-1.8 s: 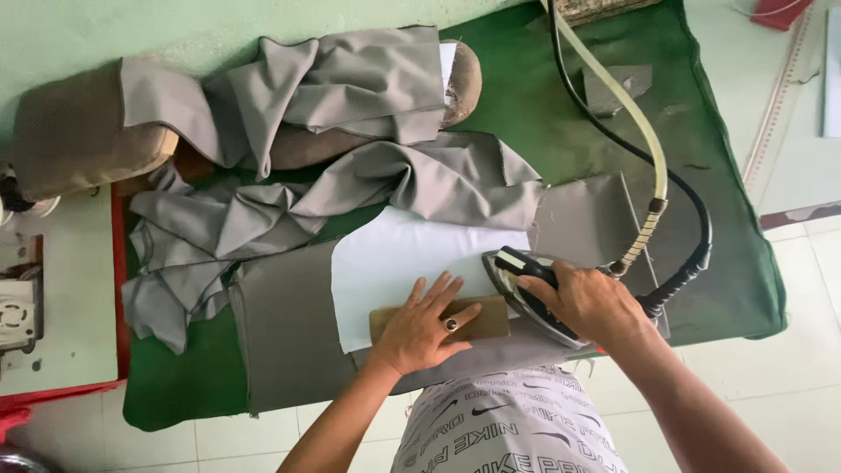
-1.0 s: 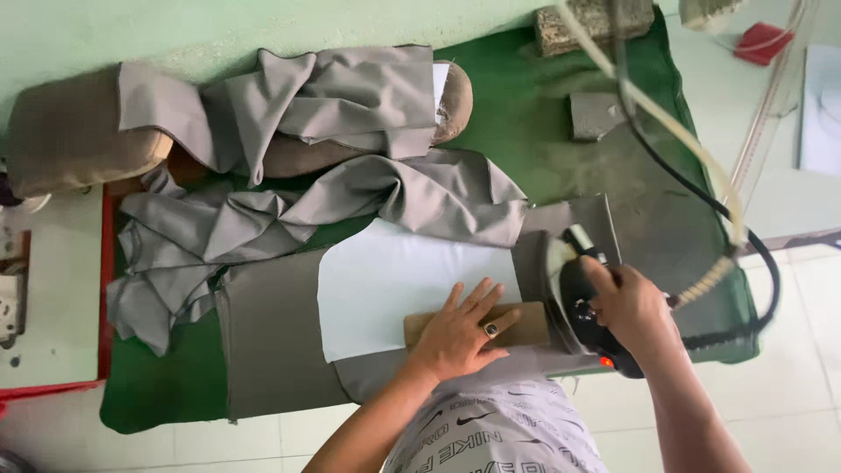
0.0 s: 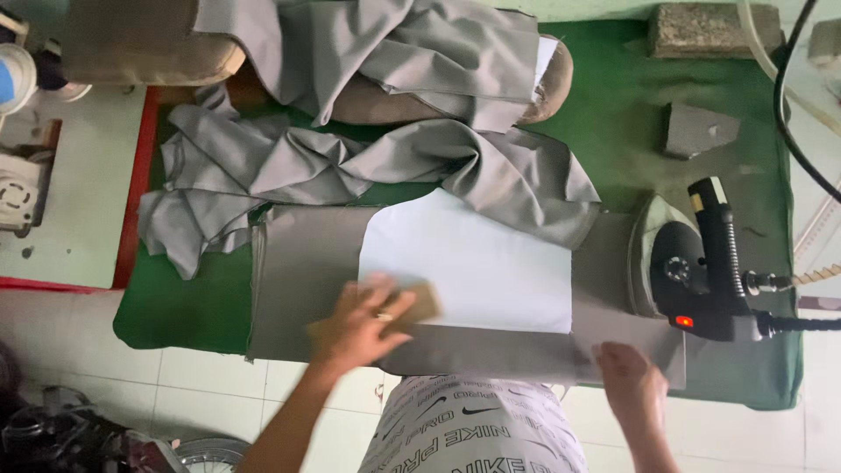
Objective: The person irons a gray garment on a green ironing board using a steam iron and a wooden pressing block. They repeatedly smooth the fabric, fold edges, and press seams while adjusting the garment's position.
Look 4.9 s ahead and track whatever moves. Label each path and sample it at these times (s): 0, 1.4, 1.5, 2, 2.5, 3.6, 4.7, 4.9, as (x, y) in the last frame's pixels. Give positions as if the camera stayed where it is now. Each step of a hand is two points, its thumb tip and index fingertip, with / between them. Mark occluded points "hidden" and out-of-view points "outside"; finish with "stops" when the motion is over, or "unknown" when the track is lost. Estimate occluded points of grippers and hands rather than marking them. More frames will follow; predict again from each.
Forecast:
black steam iron: (689, 269) (689, 269) (689, 269) (673, 287) (513, 332) (490, 314) (650, 347) (673, 315)
wooden pressing block: (374, 315) (235, 293) stops
gray garment with white pocket lining: (427, 187) (450, 225) (448, 228) (448, 228) (448, 228) (448, 228) (455, 214) (454, 209)
left hand: (407, 337)/(411, 298) (363, 363)/(350, 352) (398, 344)/(391, 324) (495, 345)/(490, 302) (443, 317)/(428, 278) (407, 334)/(379, 297) (453, 217)/(451, 204) (447, 173)/(452, 151)
right hand: (600, 350)/(600, 348) (598, 398)/(579, 387) (651, 309)/(672, 329) (671, 265)/(677, 257) (478, 317)/(521, 327) (454, 328)/(493, 318) (633, 314)/(664, 342) (657, 265)/(692, 296)

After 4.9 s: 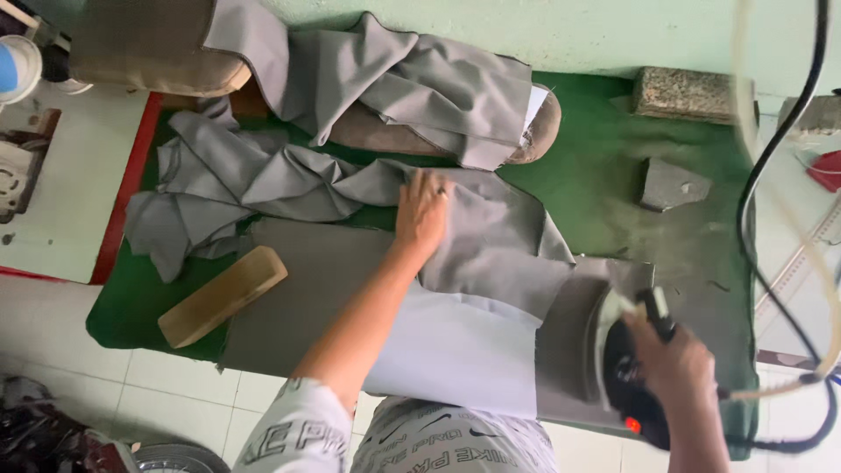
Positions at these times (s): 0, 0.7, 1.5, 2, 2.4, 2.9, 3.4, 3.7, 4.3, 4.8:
black steam iron: (637, 361) (641, 340) (641, 340) (641, 340) (641, 340) (641, 340) (644, 336) (526, 340) (349, 367) (408, 376)
gray garment with white pocket lining: (440, 236) (376, 279) (368, 301) (363, 106) (363, 240) (367, 272) (364, 281) (364, 281) (353, 272) (361, 269)
left hand: (436, 202)/(443, 182) (379, 345)/(384, 340) (323, 327)/(331, 329) unknown
right hand: (626, 311)/(657, 343) (527, 281)/(532, 284) outside (694, 185)/(677, 159) (551, 315)/(540, 316) (520, 346)/(535, 331) (643, 287)/(664, 315) (503, 318)/(540, 321) (312, 414)/(339, 379) (394, 403)/(428, 375)

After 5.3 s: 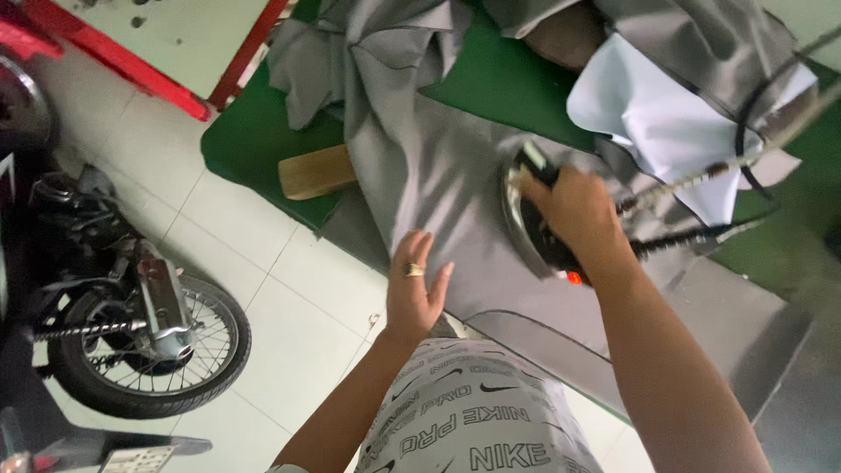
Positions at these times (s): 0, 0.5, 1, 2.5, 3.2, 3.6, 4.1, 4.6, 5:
black steam iron: (549, 213) (559, 294) (653, 315) (547, 311) (680, 297) (649, 264) (548, 241) (577, 314) (666, 350)
left hand: (449, 265)/(432, 237) (491, 242)/(479, 204) (497, 242)/(480, 202) (480, 224)/(468, 201) (513, 236)/(504, 196) (510, 235)/(499, 195) (434, 213)/(436, 181) (465, 243)/(463, 210) (444, 253)/(444, 229)
right hand: (509, 184)/(551, 193) (504, 268)/(546, 280) (627, 267)/(652, 302) (470, 313)/(506, 303) (660, 246)/(684, 282) (618, 227)/(646, 258) (470, 244)/(499, 240) (516, 311)/(551, 311) (641, 313)/(668, 340)

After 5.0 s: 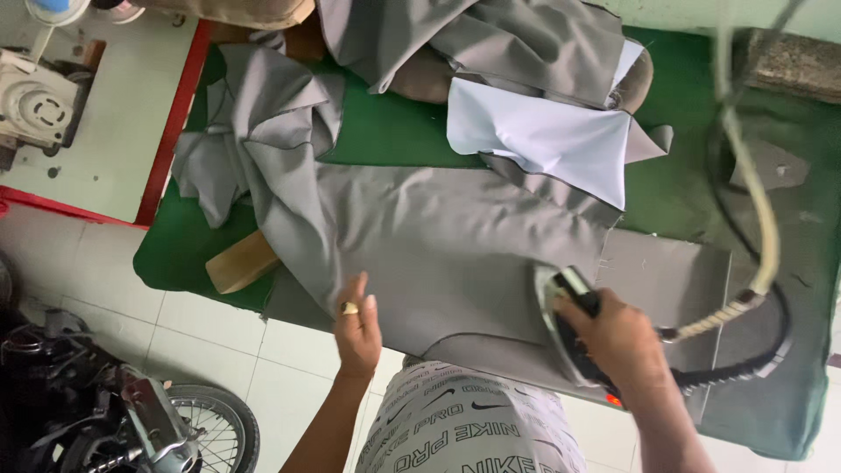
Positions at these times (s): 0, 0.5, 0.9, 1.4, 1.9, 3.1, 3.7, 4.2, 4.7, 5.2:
black steam iron: (585, 328) (706, 318) (722, 328) (722, 328) (722, 328) (542, 357) (468, 291) (383, 270) (384, 324) (505, 314)
gray garment with white pocket lining: (414, 239) (414, 239) (413, 241) (401, 291) (403, 285) (397, 280) stops
left hand: (367, 300)/(363, 278) (308, 292)/(284, 286) (311, 281)/(307, 303) (289, 353)/(285, 358) (397, 316)/(387, 289) (456, 309)/(443, 269) (395, 273)/(369, 241) (369, 317)/(356, 297) (326, 332)/(311, 312) (395, 322)/(386, 299)
right hand: (554, 301)/(592, 316) (690, 270)/(730, 295) (580, 326)/(583, 335) (565, 393)/(566, 402) (501, 339)/(524, 294) (507, 354)/(545, 351) (432, 271)/(476, 279) (339, 263)/(385, 258) (328, 344)/(376, 321) (462, 311)/(507, 311)

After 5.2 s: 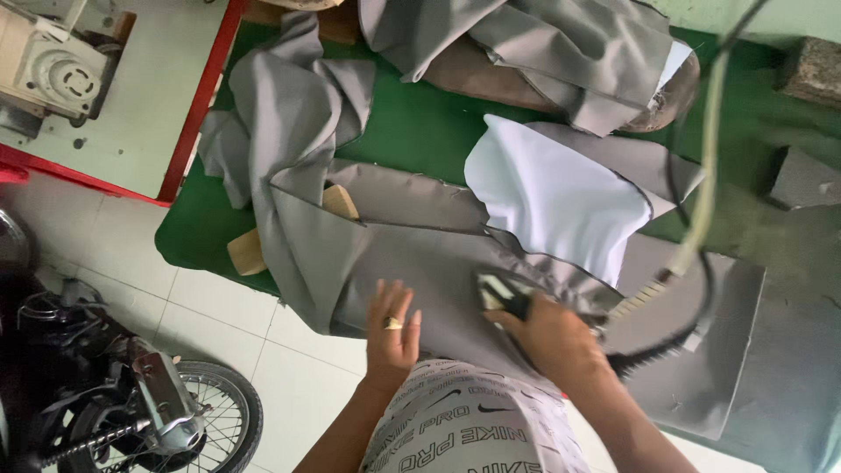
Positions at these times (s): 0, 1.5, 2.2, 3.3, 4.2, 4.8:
black steam iron: (532, 318) (526, 297) (557, 306) (558, 327) (493, 296) (541, 346)
left hand: (416, 317)/(409, 293) (552, 212)/(542, 198) (438, 285)/(416, 250) (476, 273)/(463, 234) (408, 277)/(393, 244) (404, 284)/(388, 247)
right hand: (488, 312)/(531, 315) (485, 284)/(517, 296) (510, 318)/(544, 314) (528, 315)/(566, 325) (445, 295)/(478, 291) (501, 347)/(545, 344)

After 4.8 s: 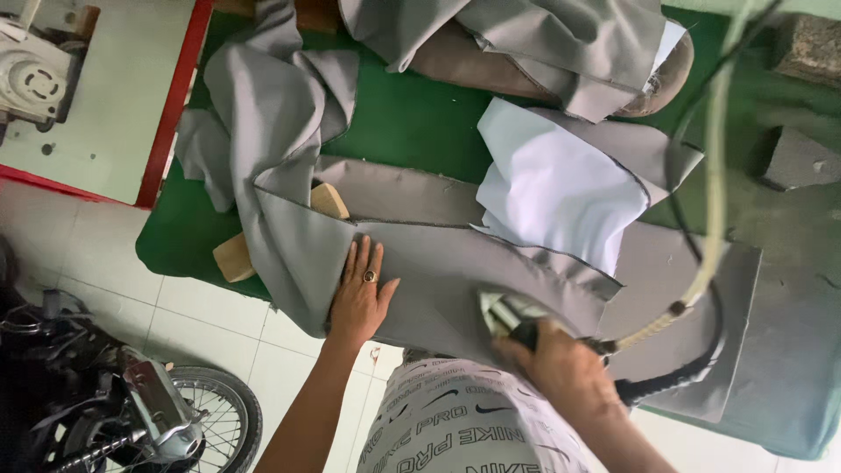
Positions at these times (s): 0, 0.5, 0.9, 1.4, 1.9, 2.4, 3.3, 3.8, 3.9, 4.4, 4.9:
black steam iron: (539, 339) (535, 311) (483, 270) (562, 326) (604, 351) (671, 381) (771, 345) stops
wooden pressing block: (239, 255) (239, 255) (246, 249) (239, 264) (210, 337) (508, 287) (369, 172) (354, 172) stops
gray garment with white pocket lining: (414, 276) (414, 276) (414, 276) (414, 276) (414, 276) (414, 276) (416, 272) (433, 282) (432, 288) (432, 284) (425, 288)
left hand: (397, 282)/(378, 245) (400, 282)/(379, 247) (241, 259)/(233, 251) (259, 283)/(238, 245) (193, 333)/(224, 346) (497, 313)/(518, 266) (388, 186)/(375, 153) (483, 238)/(486, 236) (485, 242)/(489, 231) (444, 233)/(449, 219) (457, 258)/(457, 206)
right hand: (498, 342)/(542, 336) (502, 293)/(541, 295) (445, 248)/(487, 254) (529, 314)/(570, 317) (579, 339)/(613, 346) (654, 365)/(685, 378) (616, 299)/(622, 289) (646, 298)/(656, 296) (682, 301)/(709, 297) (656, 286)/(689, 273) (613, 299)/(616, 277)

